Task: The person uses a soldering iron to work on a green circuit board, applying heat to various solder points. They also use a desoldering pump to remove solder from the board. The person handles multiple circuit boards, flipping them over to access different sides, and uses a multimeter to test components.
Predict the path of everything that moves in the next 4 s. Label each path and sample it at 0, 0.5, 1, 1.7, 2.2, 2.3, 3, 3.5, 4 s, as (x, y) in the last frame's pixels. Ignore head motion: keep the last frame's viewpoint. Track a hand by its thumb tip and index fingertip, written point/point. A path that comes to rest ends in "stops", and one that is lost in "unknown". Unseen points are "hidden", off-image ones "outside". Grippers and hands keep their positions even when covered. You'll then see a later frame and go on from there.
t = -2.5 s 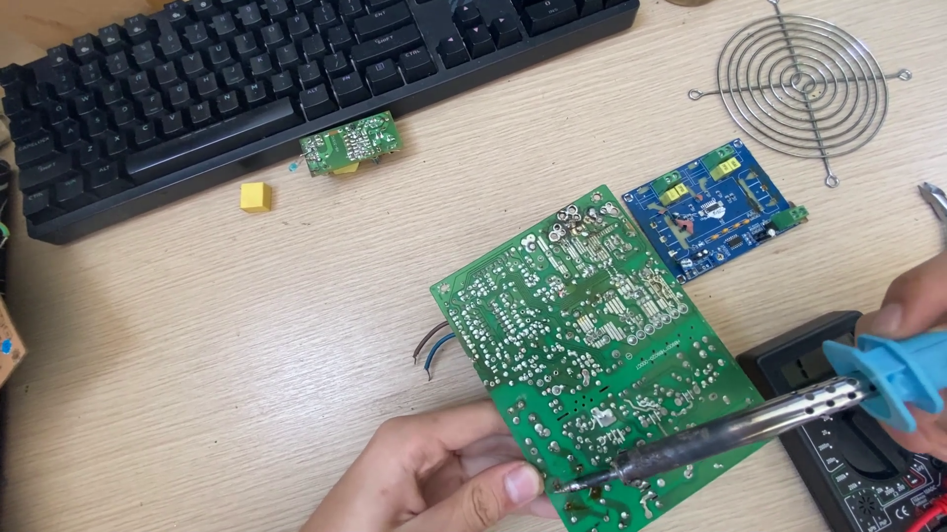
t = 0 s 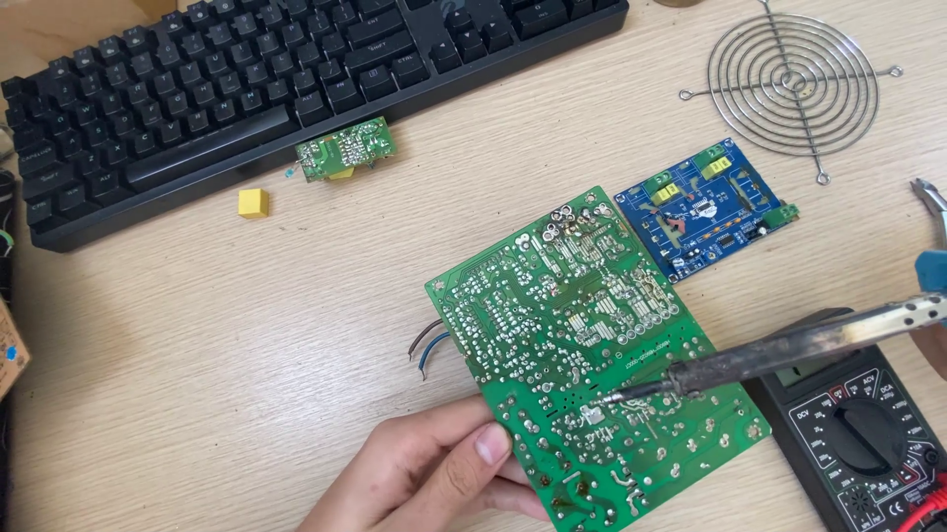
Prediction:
large green circuit board: (592, 362) (590, 366) (588, 369) (555, 368) (552, 364) (556, 366) (382, 396) (472, 415) (451, 410)
blue-handled soldering iron: hidden hidden (914, 178) outside outside outside outside outside hidden
left hand: (508, 439)/(575, 437) (495, 433)/(557, 427) (490, 430)/(549, 417) (481, 409)/(532, 376) (464, 418)/(509, 380) (471, 419)/(515, 379) (369, 451)/(339, 499) (532, 458)/(528, 500) (427, 513)/(419, 488)

